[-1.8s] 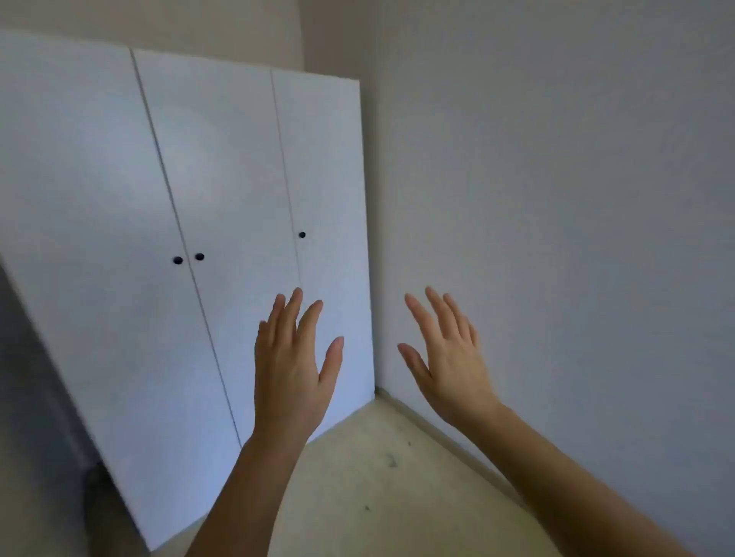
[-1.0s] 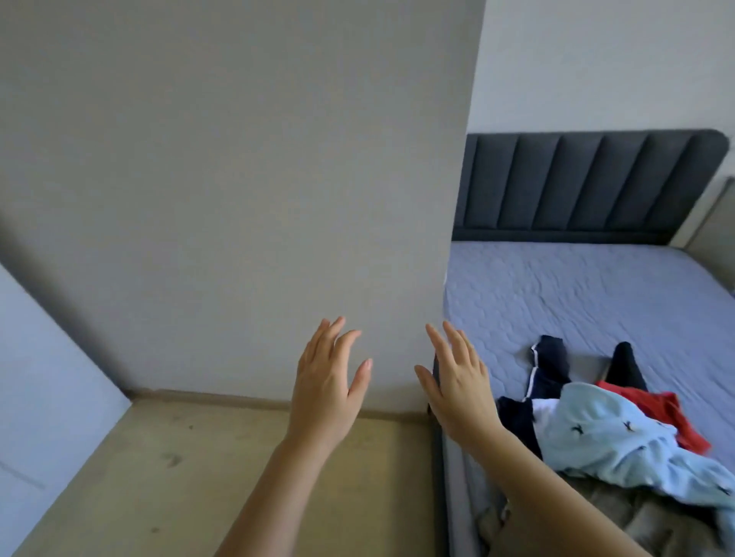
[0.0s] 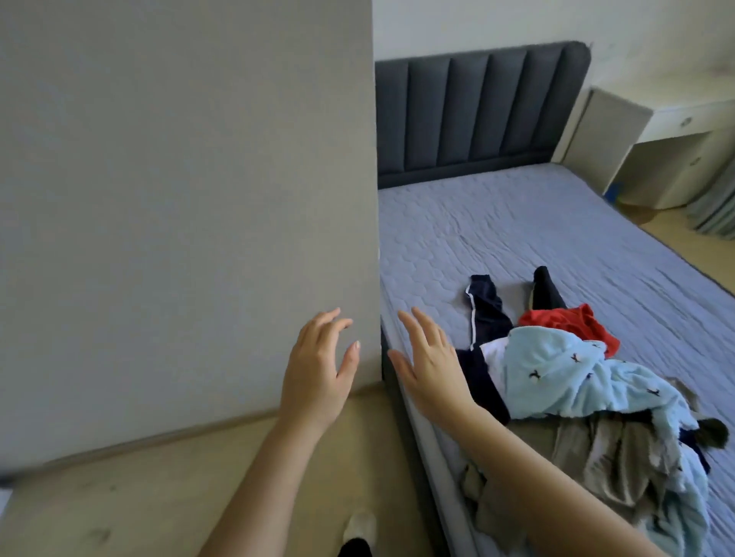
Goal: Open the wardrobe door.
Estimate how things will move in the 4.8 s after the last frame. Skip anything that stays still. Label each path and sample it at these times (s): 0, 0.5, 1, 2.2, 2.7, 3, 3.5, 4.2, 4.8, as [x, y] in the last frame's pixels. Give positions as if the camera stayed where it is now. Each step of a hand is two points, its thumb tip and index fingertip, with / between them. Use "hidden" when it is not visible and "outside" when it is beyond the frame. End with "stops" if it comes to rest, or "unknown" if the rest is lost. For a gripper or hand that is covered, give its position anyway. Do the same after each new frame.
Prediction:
left hand: [355, 341]/[348, 326] outside unknown
right hand: [391, 349]/[400, 311] outside unknown

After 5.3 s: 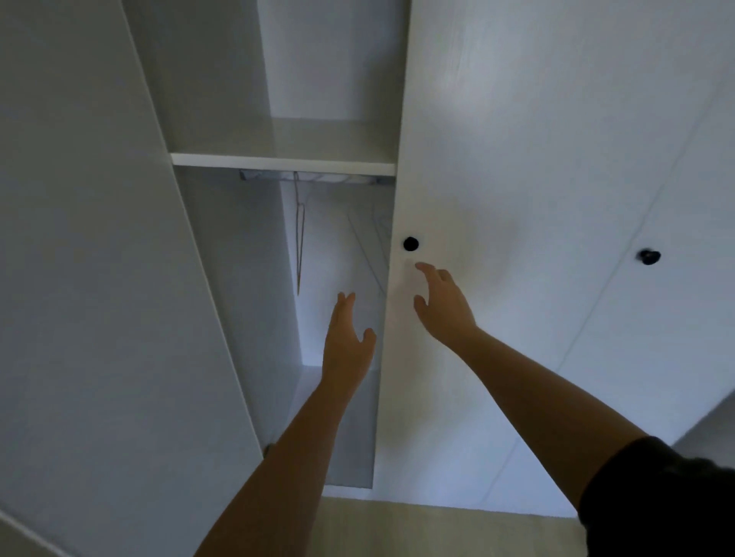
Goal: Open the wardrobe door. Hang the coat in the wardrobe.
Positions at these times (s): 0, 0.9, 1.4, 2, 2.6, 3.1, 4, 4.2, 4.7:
white wardrobe door with black knob: [511, 247] [514, 252] [602, 320] outside outside outside hidden hidden hidden
left hand: [368, 328]/[351, 290] [401, 302]/[396, 301] [575, 472]/[552, 468] outside outside unknown
right hand: [418, 295]/[418, 262] [437, 280]/[415, 267] [599, 440]/[617, 420] outside outside unknown

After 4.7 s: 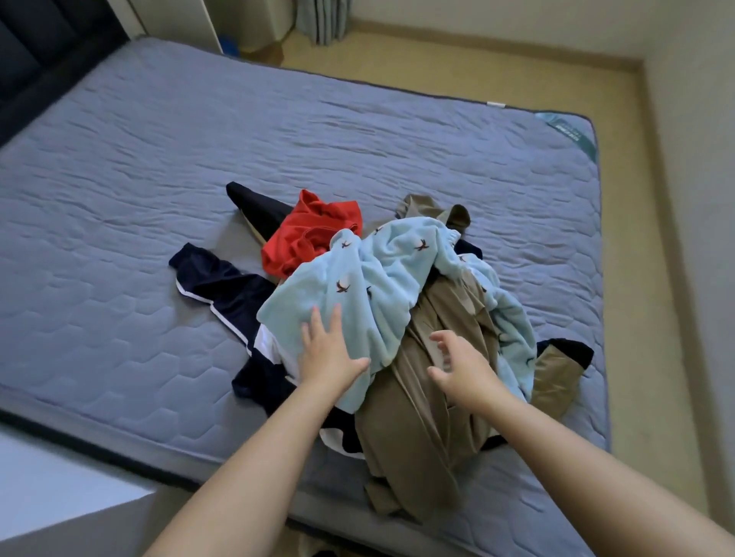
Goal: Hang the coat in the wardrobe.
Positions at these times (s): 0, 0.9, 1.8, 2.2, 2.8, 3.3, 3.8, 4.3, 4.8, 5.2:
light blue fleece garment with bird print: [350, 293] [47, 253] [176, 353] stops
khaki zip-up jacket: [425, 390] [425, 390] [425, 390] [415, 343] [387, 359] [388, 365] [389, 357] [404, 370] [394, 370] [391, 335]
left hand: [364, 358]/[337, 307] outside [315, 365]/[318, 365] [383, 338]/[361, 331] [284, 369]/[288, 371] [318, 369]/[319, 366] [339, 349]/[324, 351] [328, 399]/[329, 395] [383, 296]/[397, 293] [470, 65]/[524, 51]
right hand: [427, 366]/[429, 333] [70, 188]/[75, 157] [416, 362]/[439, 325] [399, 387]/[400, 397] [442, 361]/[438, 353] [443, 314]/[432, 307] [449, 315]/[439, 311] [495, 458]/[494, 453] [432, 399]/[419, 384] [447, 469]/[442, 467]

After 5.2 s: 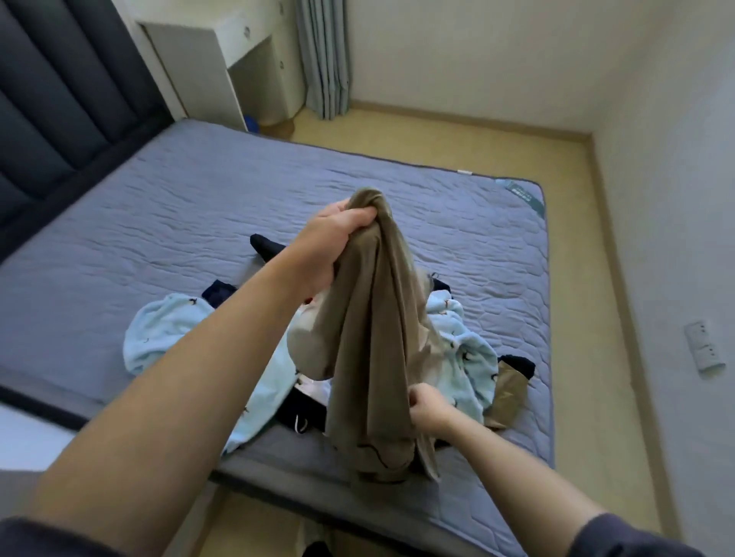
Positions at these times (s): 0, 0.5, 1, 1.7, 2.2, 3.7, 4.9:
khaki zip-up jacket: [370, 339] [346, 313] [326, 338] [348, 320] [329, 354] [248, 404] [290, 390]
left hand: [373, 213]/[382, 214] [338, 57]/[356, 53] [192, 150]/[216, 146] [305, 172]/[288, 180] [251, 213]/[279, 210] [234, 324]/[247, 316] [266, 218]/[274, 251]
right hand: [397, 410]/[396, 412] [404, 342]/[410, 331] [422, 192]/[405, 202] [451, 159]/[468, 156] [447, 245]/[433, 258] [233, 179]/[234, 179] [316, 196]/[322, 164]

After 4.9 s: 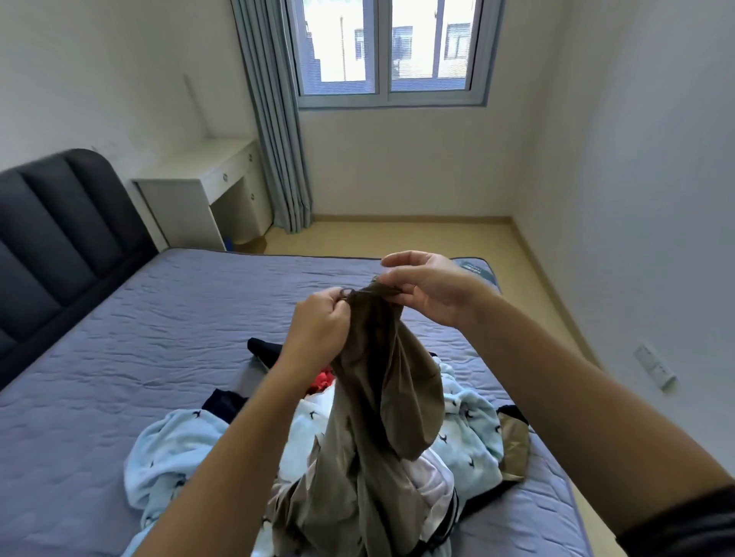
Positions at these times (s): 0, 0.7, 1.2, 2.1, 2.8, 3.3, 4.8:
khaki zip-up jacket: [367, 419] [335, 360] [374, 366] [379, 327] [410, 309] [395, 403] [389, 423]
left hand: [340, 300]/[349, 319] [240, 225]/[245, 237] [418, 311]/[413, 303] [374, 171]/[371, 176] [334, 138]/[341, 148] [378, 289]/[381, 294] [329, 502]/[334, 498]
right hand: [376, 282]/[377, 264] [476, 278]/[466, 284] [387, 173]/[377, 181] [402, 269]/[395, 271] [453, 140]/[444, 142] [418, 310]/[429, 302] [389, 520]/[381, 519]

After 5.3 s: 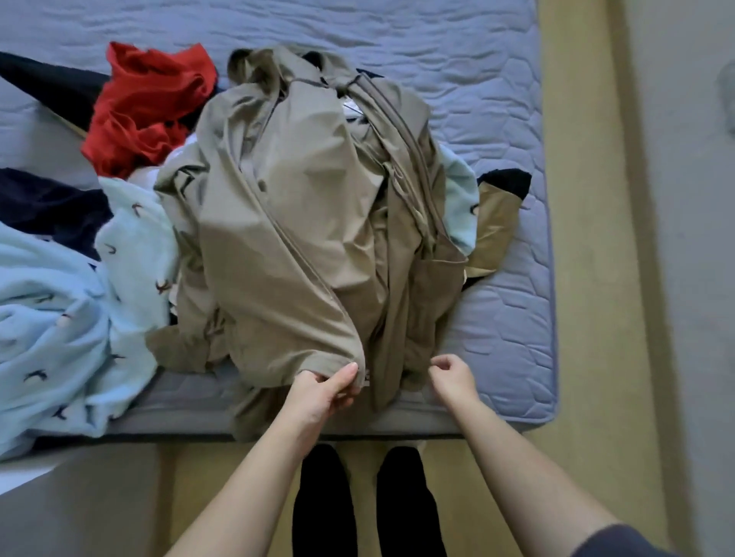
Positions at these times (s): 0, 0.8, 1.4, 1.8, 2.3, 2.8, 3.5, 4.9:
khaki zip-up jacket: [316, 230] [328, 231] [329, 237] [323, 234] [324, 235] [328, 239] [295, 240] [282, 243]
left hand: [354, 368]/[355, 371] [371, 345]/[372, 354] [376, 347]/[384, 353] [402, 333]/[414, 336] [401, 320]/[414, 322] [365, 350]/[364, 350] [345, 379]/[347, 377] [325, 366]/[317, 380]
right hand: [431, 371]/[426, 367] [450, 294]/[464, 268] [460, 381]/[460, 351] [403, 432]/[383, 387] [419, 414]/[417, 403] [419, 426]/[407, 416] [356, 401]/[359, 365] [346, 395]/[373, 391]

